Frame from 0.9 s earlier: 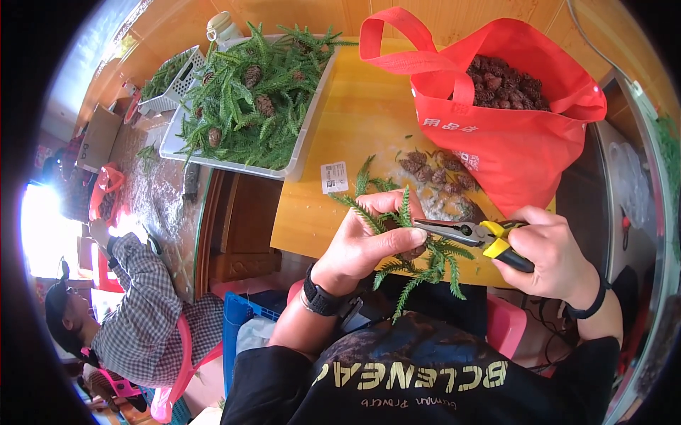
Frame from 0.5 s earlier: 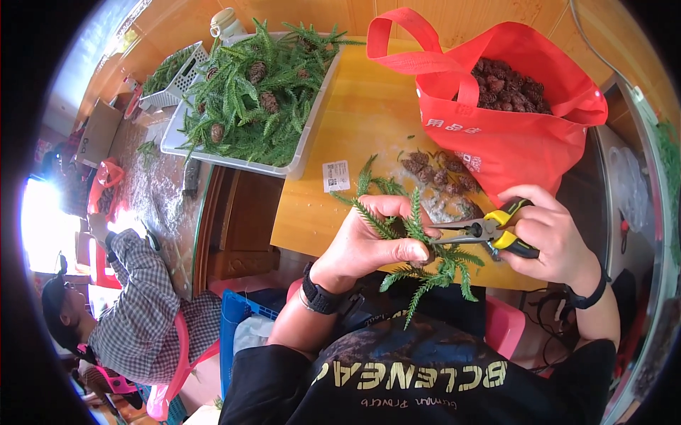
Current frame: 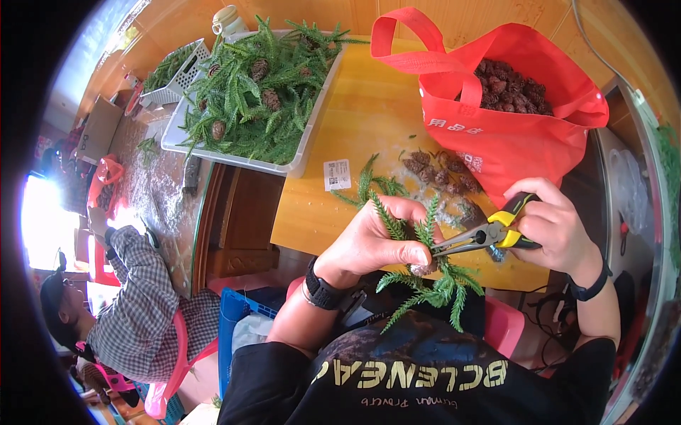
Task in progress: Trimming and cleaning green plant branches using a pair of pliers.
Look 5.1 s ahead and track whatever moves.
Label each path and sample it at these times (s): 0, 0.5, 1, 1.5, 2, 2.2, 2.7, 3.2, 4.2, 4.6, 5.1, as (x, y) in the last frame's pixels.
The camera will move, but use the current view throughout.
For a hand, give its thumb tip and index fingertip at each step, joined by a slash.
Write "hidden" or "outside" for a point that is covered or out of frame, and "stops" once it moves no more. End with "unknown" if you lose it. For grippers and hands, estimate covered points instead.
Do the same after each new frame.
yellow and black needle-nose pliers: (496, 231) (498, 238) (496, 228) (499, 223) (493, 237) (494, 231) (504, 235) (479, 232) (469, 222) (465, 215) (442, 215)
green pine sprig with pine cone: (426, 258) (428, 253) (423, 231) (425, 224) (426, 253) (428, 245) (423, 199) (431, 211) (437, 213) (431, 211) (417, 215)
left hand: (431, 264)/(427, 246) (436, 257)/(427, 240) (438, 247)/(422, 225) (396, 220)/(417, 210) (418, 252)/(462, 202) (428, 267)/(454, 209) (440, 216)/(415, 177) (435, 222)/(421, 196) (429, 217)/(426, 205) (426, 208)/(423, 198) (414, 212)/(409, 207)
right hand: (513, 243)/(529, 235) (518, 252)/(532, 242) (507, 252)/(527, 242) (513, 246)/(527, 238) (510, 256)/(521, 241) (508, 252)/(520, 239) (503, 267)/(504, 254) (477, 264)/(485, 258) (475, 262)/(480, 259) (470, 253)/(485, 247) (450, 244)/(460, 244)

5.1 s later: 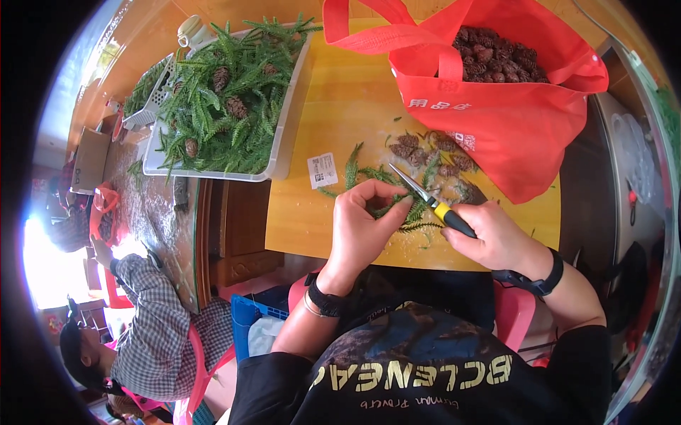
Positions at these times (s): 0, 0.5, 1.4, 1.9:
yellow and black needle-nose pliers: (436, 204) (431, 201) (461, 192) (465, 198)
green pine sprig with pine cone: (410, 206) (403, 205) (395, 203) (392, 208)
left hand: (406, 204)/(400, 199) (401, 197)/(399, 191) (382, 202)/(376, 190) (378, 210)/(373, 194)
right hand: (448, 234)/(459, 233) (443, 233)/(452, 234) (470, 209)/(452, 221) (472, 233)/(461, 239)

